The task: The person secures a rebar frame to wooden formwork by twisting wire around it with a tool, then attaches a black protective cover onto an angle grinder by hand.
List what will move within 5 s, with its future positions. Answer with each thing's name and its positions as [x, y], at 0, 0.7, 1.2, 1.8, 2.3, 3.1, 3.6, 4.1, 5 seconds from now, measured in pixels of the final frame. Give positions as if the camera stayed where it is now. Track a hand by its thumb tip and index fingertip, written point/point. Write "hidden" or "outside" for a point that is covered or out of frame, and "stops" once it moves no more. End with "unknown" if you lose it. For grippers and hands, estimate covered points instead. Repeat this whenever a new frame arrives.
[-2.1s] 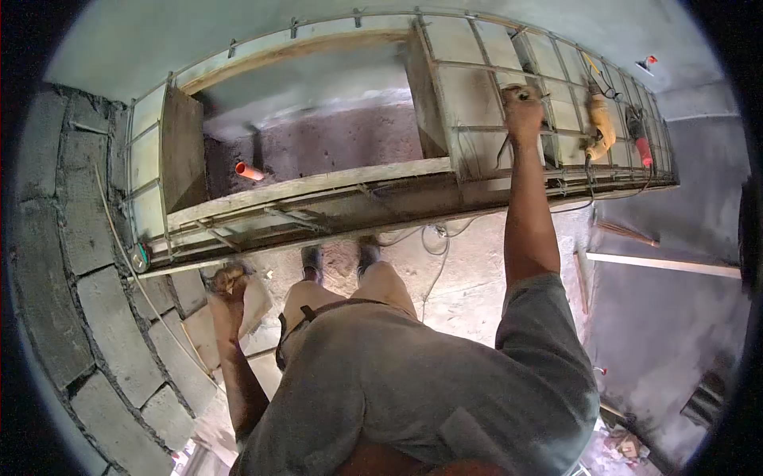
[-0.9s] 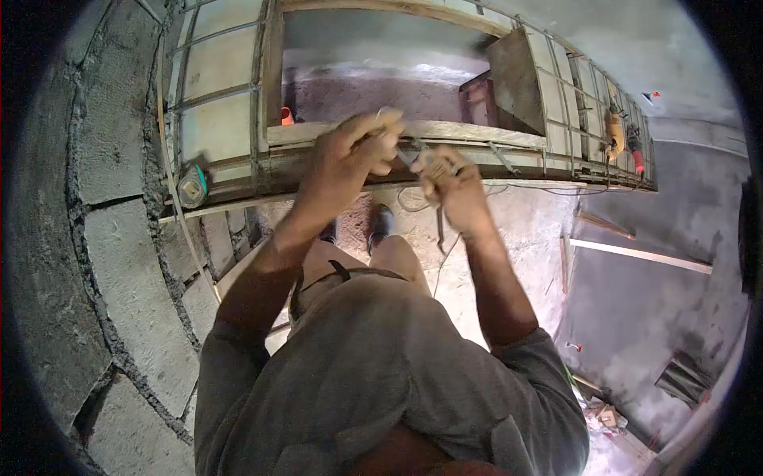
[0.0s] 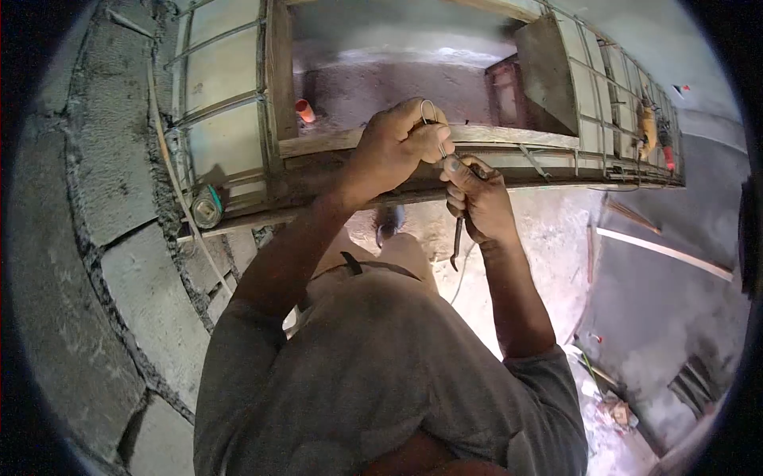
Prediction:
metal wire-twisting hook tool: [458, 234] [477, 215] [469, 194] [476, 193] [445, 259] [430, 187] [429, 164] [416, 165] [370, 159]
piece of tie wire: [432, 123] [390, 159] hidden hidden hidden [383, 191] [386, 190] [387, 189] hidden
left hand: [446, 130]/[445, 130] [363, 156]/[372, 140] [361, 189]/[372, 178] [383, 194]/[377, 184] [385, 192]/[387, 180] [378, 184]/[385, 170] [385, 174]/[387, 168] [380, 174]/[384, 169] [388, 174]/[388, 147]
right hand: [453, 162]/[448, 174] [417, 178]/[420, 172] [388, 181]/[397, 173] [388, 169]/[398, 158] [380, 208]/[382, 200] [489, 96]/[465, 109] [454, 105]/[426, 142] [441, 91]/[419, 132] [351, 200]/[339, 188]

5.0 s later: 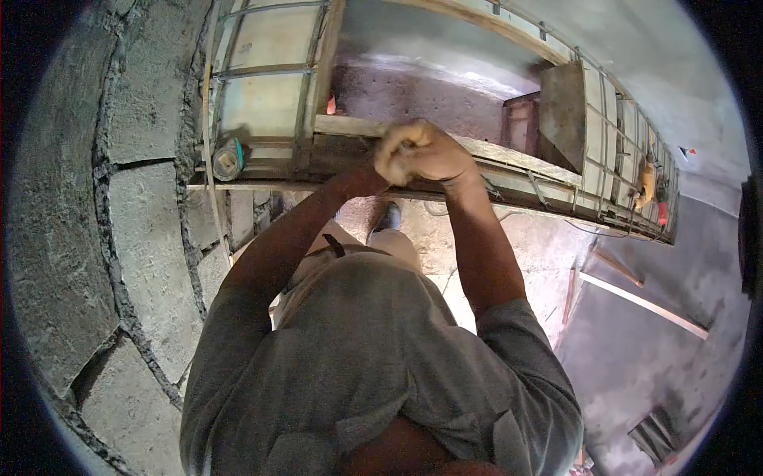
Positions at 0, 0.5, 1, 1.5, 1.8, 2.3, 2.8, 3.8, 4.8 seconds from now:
metal wire-twisting hook tool: [413, 144] [391, 136] [407, 159] [365, 111] [436, 113] [382, 100] [470, 191] [428, 215] [434, 216]
left hand: [413, 168]/[418, 144] [410, 182]/[408, 158] [411, 184]/[400, 165] [405, 181]/[396, 156] [405, 180]/[399, 150] [404, 183]/[402, 173] [412, 176]/[407, 168] [427, 185]/[432, 160] [427, 203]/[440, 171]
right hand: [393, 172]/[381, 161] [371, 126]/[371, 127] [401, 85]/[406, 76] [367, 129]/[359, 108] [421, 94]/[434, 88] [383, 83]/[385, 90] [508, 186]/[497, 186] [432, 228]/[445, 234] [446, 232]/[446, 221]

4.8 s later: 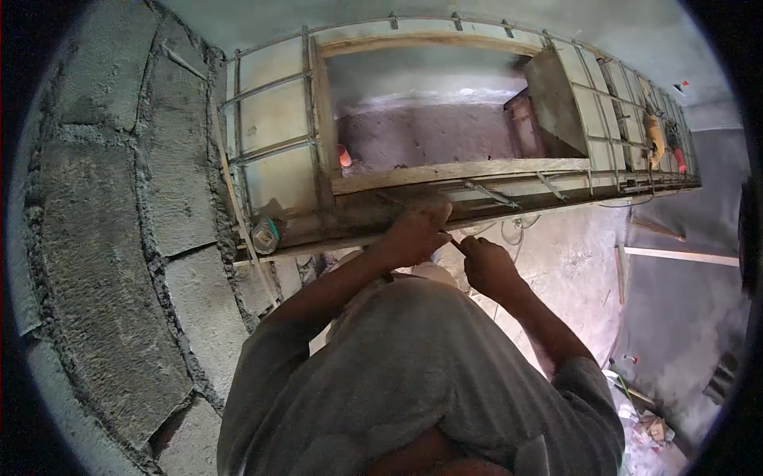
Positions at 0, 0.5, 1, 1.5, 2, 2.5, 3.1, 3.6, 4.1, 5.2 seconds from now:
metal wire-twisting hook tool: [455, 244] [449, 212] [441, 177] [465, 192] [488, 207] [588, 320] [575, 371] [627, 337] [650, 295] [676, 158]
left hand: [447, 234]/[450, 203] [431, 230]/[437, 216] [436, 197]/[434, 188] [453, 218]/[457, 208] [479, 203]/[491, 181] [603, 253]/[596, 240] [627, 300]/[628, 294] [657, 262]/[655, 256] [655, 243]/[651, 235] [632, 234]/[626, 235]
right hand: [470, 256]/[468, 246] [423, 228]/[422, 219] [456, 173]/[445, 166] [482, 224]/[480, 209] [523, 229]/[529, 225] [589, 321]/[584, 323] [585, 364]/[582, 366] [633, 332]/[631, 333] [655, 292]/[653, 294] [686, 167]/[687, 162]

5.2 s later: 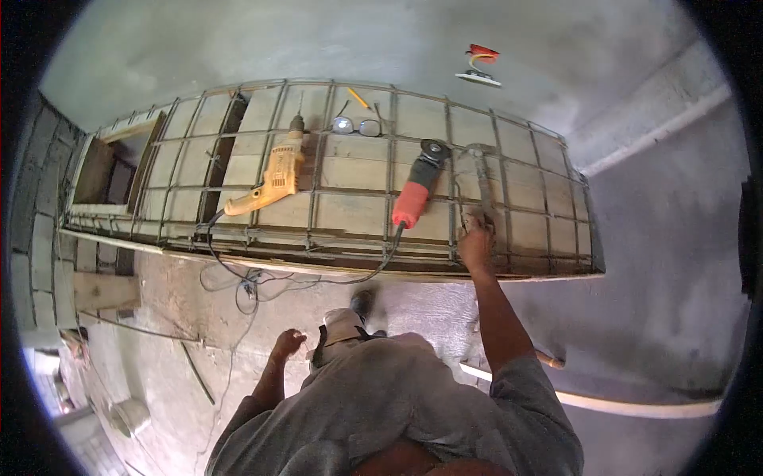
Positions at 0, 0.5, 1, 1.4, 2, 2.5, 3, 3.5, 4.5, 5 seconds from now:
left hand: [304, 334]/[300, 333] [317, 354]/[318, 352] [397, 387]/[392, 384] [395, 424]/[392, 419] [405, 473]/[406, 469] [432, 460]/[433, 456] [441, 447]/[441, 444] [438, 451]/[439, 447] [370, 416]/[371, 409] [358, 449]/[354, 448]
right hand: [465, 224]/[470, 212] [462, 332]/[461, 328] [467, 332]/[465, 330] [468, 338]/[466, 335] [445, 355]/[447, 353] [403, 357]/[407, 355] [394, 347]/[399, 345] [397, 344]/[403, 342] [428, 363]/[430, 358] [435, 348]/[437, 347]

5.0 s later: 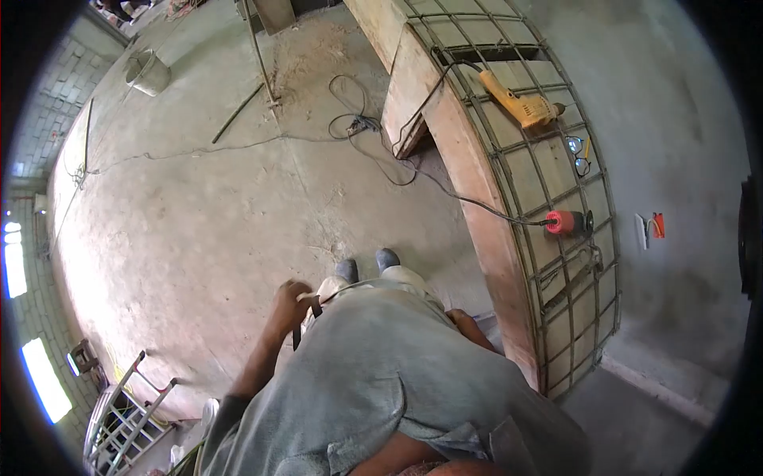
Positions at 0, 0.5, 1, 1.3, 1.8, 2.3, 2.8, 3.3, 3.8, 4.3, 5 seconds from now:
black fabric cover pouch with strap: hidden hidden hidden hidden hidden [470, 342] [478, 304] [468, 308] [454, 295] [482, 279] [443, 240]
left hand: [310, 295]/[307, 291] [304, 362]/[304, 358] [311, 356]/[313, 350] [322, 344]/[323, 337] [317, 328]/[320, 316] [326, 284]/[323, 266] [428, 310]/[434, 289] [470, 292]/[478, 248] [464, 247]/[465, 237] [505, 227]/[496, 214] [496, 192]/[501, 195]
right hand: [442, 313]/[441, 314] [448, 312]/[449, 315] [452, 314]/[454, 318] [451, 321]/[454, 326] [451, 330]/[454, 336] [484, 326]/[486, 337] [492, 281]/[498, 287] [466, 281]/[474, 268] [447, 255]/[463, 235] [437, 270]/[435, 242] [411, 282]/[412, 272]

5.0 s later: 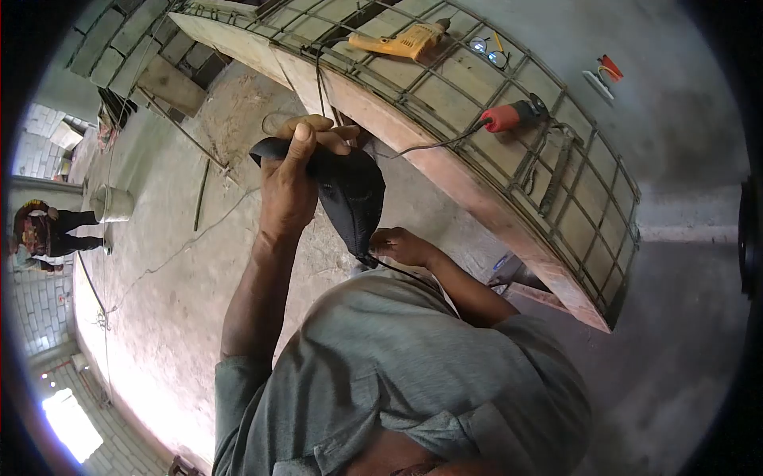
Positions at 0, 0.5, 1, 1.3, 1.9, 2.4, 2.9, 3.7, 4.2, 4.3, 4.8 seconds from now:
black fabric cover pouch with strap: [349, 194] [349, 197] [361, 187] [443, 172] [536, 172] [533, 174] [535, 180] [537, 180] [529, 184] stops
left hand: [304, 122]/[327, 121] [307, 125]/[330, 125] [271, 123]/[307, 122] [397, 72]/[426, 88] [506, 103]/[517, 119] [510, 115]/[515, 125] [531, 139]/[530, 142] [538, 138]/[535, 143] [527, 146]/[528, 150] [527, 149]/[528, 153] [519, 159]/[524, 161]
right hand: [373, 251]/[371, 242] [376, 251]/[376, 248] [431, 231]/[432, 226] [497, 229]/[496, 225] [565, 211]/[564, 210] [564, 214]/[563, 214] [565, 207]/[562, 207] [563, 205]/[560, 201] [559, 212]/[557, 215] [557, 216]/[555, 221] [552, 185]/[551, 193]

